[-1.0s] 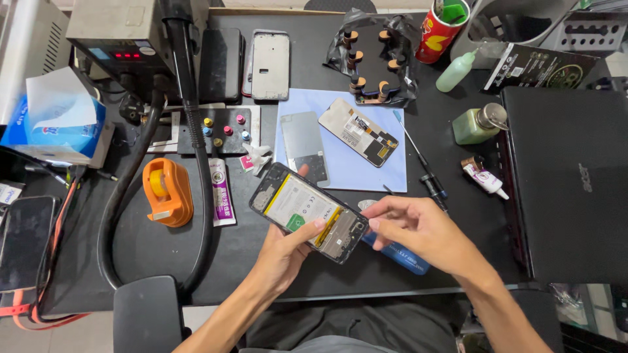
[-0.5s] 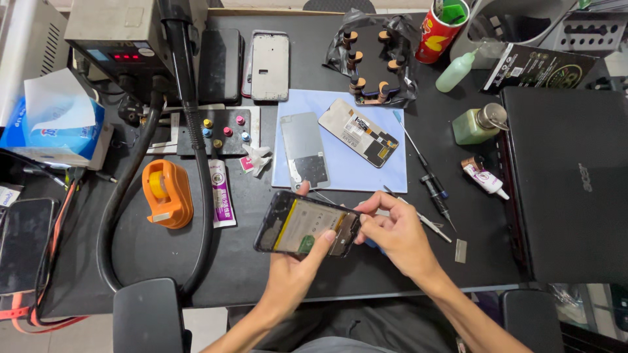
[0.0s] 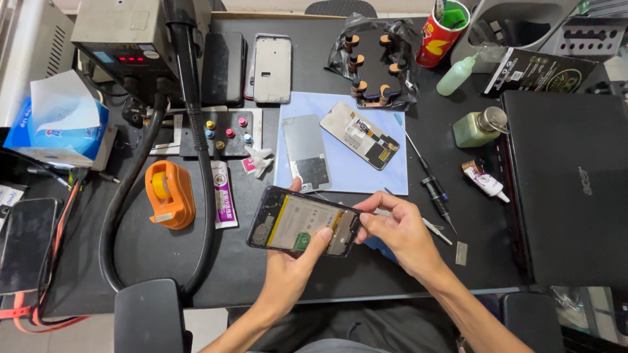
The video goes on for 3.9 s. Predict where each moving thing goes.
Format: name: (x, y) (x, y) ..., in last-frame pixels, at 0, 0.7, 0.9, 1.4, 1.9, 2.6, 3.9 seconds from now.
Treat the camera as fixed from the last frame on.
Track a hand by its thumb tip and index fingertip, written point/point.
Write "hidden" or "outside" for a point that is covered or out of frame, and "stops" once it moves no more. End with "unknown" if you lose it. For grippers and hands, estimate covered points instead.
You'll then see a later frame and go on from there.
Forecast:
left hand: (326, 232)/(296, 184) (332, 240)/(306, 194) (321, 227)/(290, 185) (332, 237)/(307, 193) (328, 231)/(295, 184) (314, 222)/(289, 181) (320, 230)/(297, 183)
right hand: (363, 217)/(356, 213) (360, 217)/(354, 216) (363, 213)/(353, 207) (357, 224)/(363, 216) (360, 221)/(369, 216) (370, 221)/(373, 218) (359, 221)/(351, 216)

